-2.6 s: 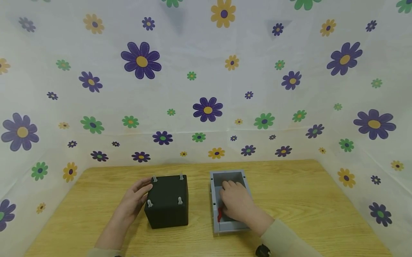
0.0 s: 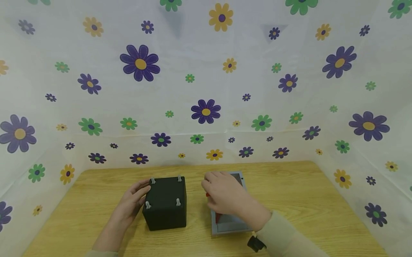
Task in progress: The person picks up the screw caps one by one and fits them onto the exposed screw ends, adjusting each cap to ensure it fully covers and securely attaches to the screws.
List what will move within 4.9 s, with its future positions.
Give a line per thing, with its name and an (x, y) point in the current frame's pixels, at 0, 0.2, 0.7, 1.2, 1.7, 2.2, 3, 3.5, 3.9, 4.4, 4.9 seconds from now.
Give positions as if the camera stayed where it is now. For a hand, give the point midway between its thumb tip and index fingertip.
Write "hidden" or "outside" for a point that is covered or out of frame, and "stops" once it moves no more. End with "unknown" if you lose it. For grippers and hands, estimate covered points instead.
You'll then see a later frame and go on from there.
small red screw cap: (208, 195) (206, 195) (201, 197) (197, 198) (192, 198) (187, 199) (183, 198) (181, 200) (179, 199) stops
right hand: (202, 190) (200, 191) (197, 193) (192, 192) (187, 191) (185, 193) (180, 192) (178, 193) (177, 192) (174, 193) (173, 194)

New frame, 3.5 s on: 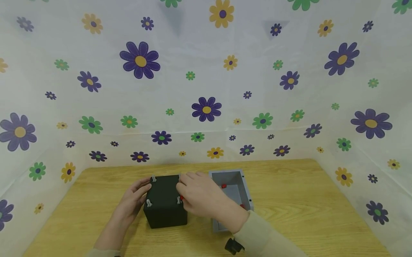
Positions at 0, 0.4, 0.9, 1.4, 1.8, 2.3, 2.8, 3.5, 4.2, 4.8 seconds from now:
right hand: (179, 191) (178, 191) (175, 191) (174, 192) (172, 193) (174, 192) (176, 192) (186, 190) (194, 190) (202, 190)

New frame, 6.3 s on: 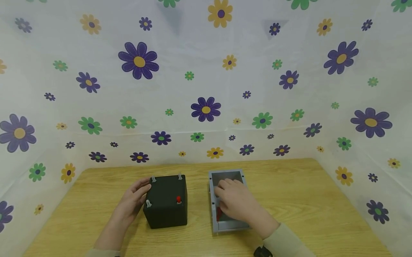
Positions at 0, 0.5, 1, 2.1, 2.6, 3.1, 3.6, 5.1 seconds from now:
right hand: (211, 193) (213, 196) (213, 196) (213, 198) (214, 199) (213, 200) (214, 200) (217, 200)

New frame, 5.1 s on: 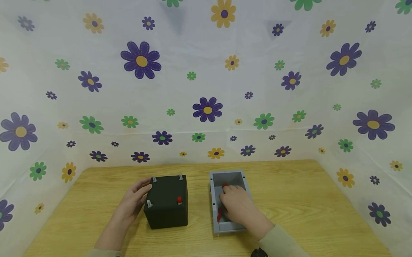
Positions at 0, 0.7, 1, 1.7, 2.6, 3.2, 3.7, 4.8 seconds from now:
small red screw cap: (225, 186) (225, 186) (224, 186) hidden hidden hidden hidden (210, 184)
right hand: (218, 201) (218, 201) (219, 201) (217, 198) (213, 191) (214, 189) (212, 185) (205, 178)

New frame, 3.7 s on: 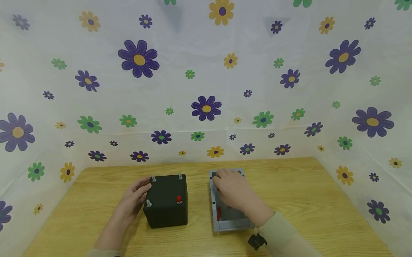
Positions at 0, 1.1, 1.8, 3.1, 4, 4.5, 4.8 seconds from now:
small red screw cap: hidden (210, 183) (203, 178) (193, 175) (188, 173) (186, 173) (184, 173)
right hand: (211, 184) (205, 177) (199, 174) (190, 170) (184, 169) (181, 169) (180, 169)

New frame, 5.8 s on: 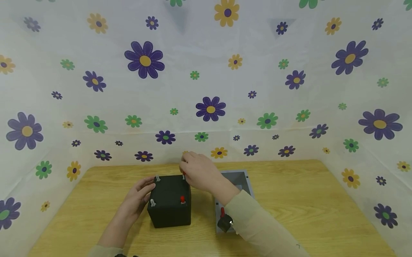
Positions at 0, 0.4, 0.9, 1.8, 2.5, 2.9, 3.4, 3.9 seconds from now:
right hand: (180, 168) (179, 171) (180, 169) (183, 169) (189, 172) (191, 174) (195, 176) (198, 177)

